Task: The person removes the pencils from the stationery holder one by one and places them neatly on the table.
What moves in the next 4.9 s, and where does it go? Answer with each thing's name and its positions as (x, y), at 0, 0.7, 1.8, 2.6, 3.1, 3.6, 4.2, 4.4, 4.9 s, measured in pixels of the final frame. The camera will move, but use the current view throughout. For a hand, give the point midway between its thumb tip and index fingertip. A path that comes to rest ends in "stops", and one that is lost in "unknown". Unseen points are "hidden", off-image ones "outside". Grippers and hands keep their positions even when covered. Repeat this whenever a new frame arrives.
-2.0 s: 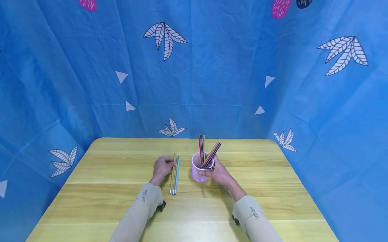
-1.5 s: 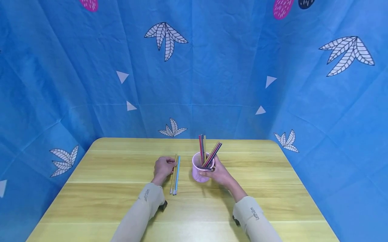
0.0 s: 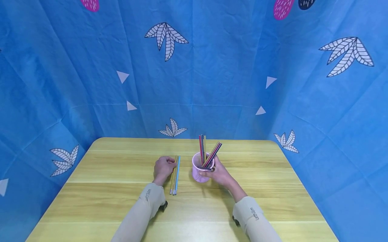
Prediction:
red pencil: (201, 154) (201, 154) (201, 154) (201, 154) (201, 154) (201, 153) (197, 151) (195, 148) (188, 146)
left hand: (177, 162) (176, 161) (200, 152) (203, 146) (203, 147) (202, 146) (197, 142) (194, 141) (187, 138)

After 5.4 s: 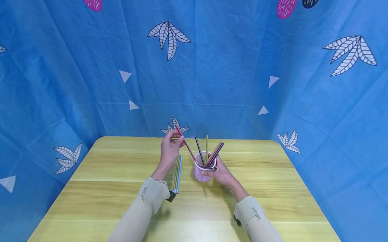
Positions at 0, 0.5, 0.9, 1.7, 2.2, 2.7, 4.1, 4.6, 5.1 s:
red pencil: (186, 144) (182, 143) (178, 145) (169, 150) (162, 156) (165, 162) (170, 169) (171, 170) (172, 171)
left hand: (184, 135) (180, 134) (177, 136) (168, 141) (163, 146) (167, 149) (173, 157) (174, 158) (176, 159)

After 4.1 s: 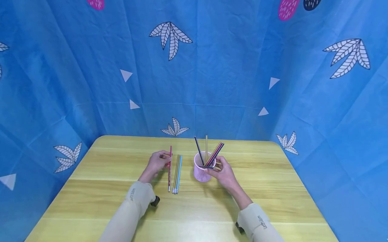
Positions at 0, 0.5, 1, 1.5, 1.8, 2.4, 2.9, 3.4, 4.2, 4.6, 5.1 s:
red pencil: (170, 169) (171, 169) (173, 171) (174, 171) (175, 171) (178, 171) (178, 172) (179, 175) (178, 170) stops
left hand: (173, 157) (174, 157) (175, 159) (177, 160) (177, 160) (177, 162) (178, 162) (178, 162) (178, 159) (186, 151) (200, 148)

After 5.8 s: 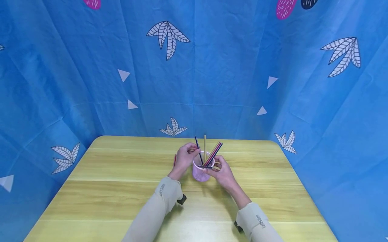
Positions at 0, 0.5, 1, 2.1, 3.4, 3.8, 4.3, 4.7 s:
dark blue pencil: (199, 153) (199, 150) (194, 141) (180, 142) (165, 156) (164, 159) (162, 165) (164, 167)
left hand: (201, 149) (199, 144) (195, 137) (181, 134) (168, 147) (167, 150) (165, 154) (168, 157)

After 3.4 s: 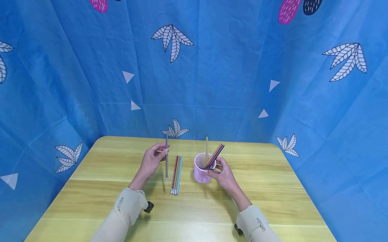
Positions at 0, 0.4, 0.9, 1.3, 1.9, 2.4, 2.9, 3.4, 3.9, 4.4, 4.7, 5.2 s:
dark blue pencil: (167, 157) (166, 160) (165, 167) (167, 169) (170, 171) (171, 172) (172, 172) (173, 173) (174, 173) (174, 174) (174, 174) (174, 171)
left hand: (170, 148) (169, 151) (167, 155) (170, 158) (173, 161) (174, 162) (175, 163) (176, 163) (176, 164) (176, 164) (176, 164) (175, 161)

